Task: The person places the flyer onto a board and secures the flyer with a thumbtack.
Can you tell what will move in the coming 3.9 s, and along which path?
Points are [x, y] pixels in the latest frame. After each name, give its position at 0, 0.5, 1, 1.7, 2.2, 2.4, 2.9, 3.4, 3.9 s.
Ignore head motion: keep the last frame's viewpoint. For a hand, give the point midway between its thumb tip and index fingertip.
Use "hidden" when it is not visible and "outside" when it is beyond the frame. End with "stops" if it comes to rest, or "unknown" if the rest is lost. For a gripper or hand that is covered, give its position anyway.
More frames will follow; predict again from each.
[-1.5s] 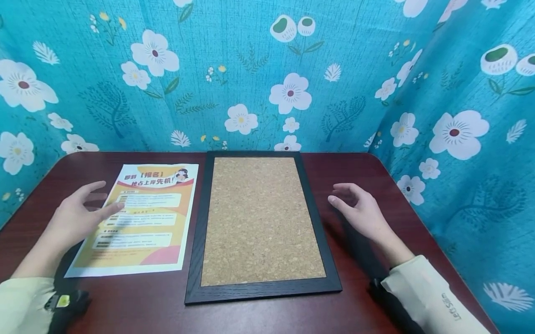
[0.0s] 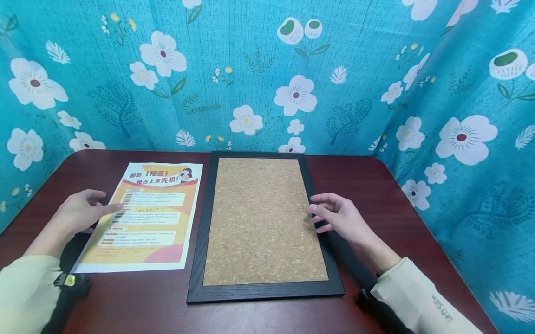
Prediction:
left hand: [111, 202] [110, 207] [117, 209] [120, 209] [116, 208] [112, 207] [106, 199] [101, 194] [105, 191]
right hand: [317, 204] [311, 207] [309, 207] [309, 208] [309, 209] [308, 209] [305, 209] [295, 207] [290, 203]

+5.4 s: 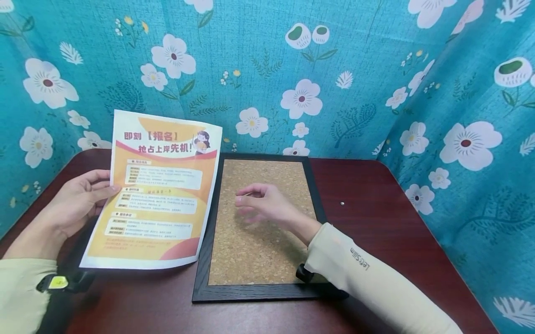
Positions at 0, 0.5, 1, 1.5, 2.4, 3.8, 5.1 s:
orange and white printed flyer: [160, 194] [164, 191] [163, 191] [169, 188] [183, 194] [227, 200] [259, 205]
left hand: [127, 180] [129, 178] [128, 177] [127, 179] [145, 186] [188, 191] [222, 196]
right hand: [241, 198] [221, 189] [217, 189] [220, 185] [237, 187] [277, 192] [305, 197]

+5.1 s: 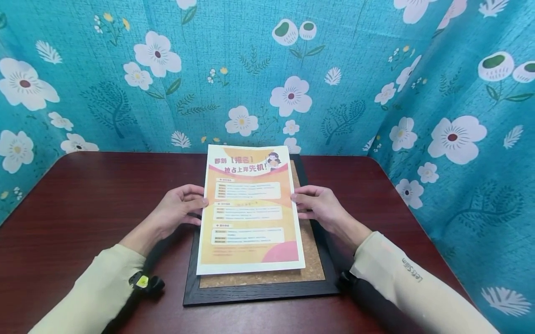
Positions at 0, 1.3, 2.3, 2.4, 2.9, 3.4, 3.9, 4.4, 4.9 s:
left hand: [211, 197] [223, 198] [221, 197] [221, 196] [220, 197] [220, 197] [218, 198] [214, 196] [199, 191]
right hand: [295, 195] [302, 196] [301, 197] [301, 197] [300, 197] [300, 198] [304, 199] [310, 198] [325, 195]

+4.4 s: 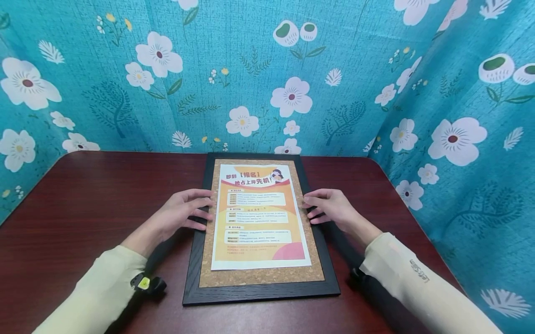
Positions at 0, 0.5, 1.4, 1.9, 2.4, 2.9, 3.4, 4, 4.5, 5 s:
left hand: [214, 196] [200, 191] [203, 195] [205, 199] stops
right hand: [310, 199] [325, 196] [354, 194] [345, 196] [341, 197] stops

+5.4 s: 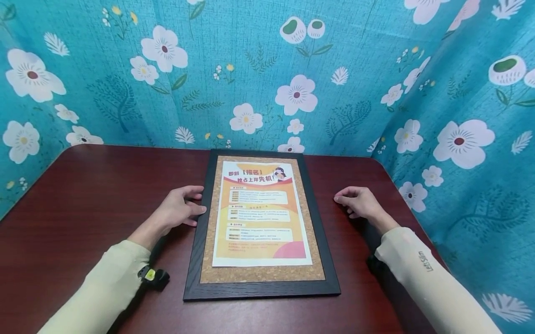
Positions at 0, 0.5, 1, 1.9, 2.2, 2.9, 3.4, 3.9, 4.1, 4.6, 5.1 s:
small silver thumbtack: [335, 197] [335, 197] [335, 197] [334, 196] [332, 195] [330, 193] [327, 191] stops
right hand: [341, 199] [341, 198] [342, 198] [340, 193] [340, 193] [336, 191] [334, 190] stops

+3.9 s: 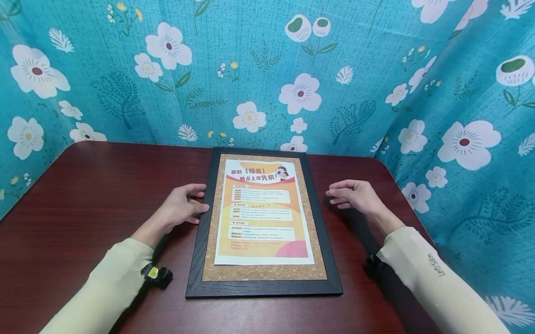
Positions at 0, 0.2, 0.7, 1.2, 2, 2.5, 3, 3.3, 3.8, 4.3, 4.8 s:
small silver thumbtack: [329, 189] [329, 190] [330, 190] [329, 189] [329, 187] [327, 184] [323, 183] [320, 183] [314, 181] [307, 180] [301, 179]
right hand: [335, 188] [336, 188] [337, 189] [336, 188] [336, 185] [334, 183] [330, 182] [326, 182] [320, 181] [313, 181] [307, 180]

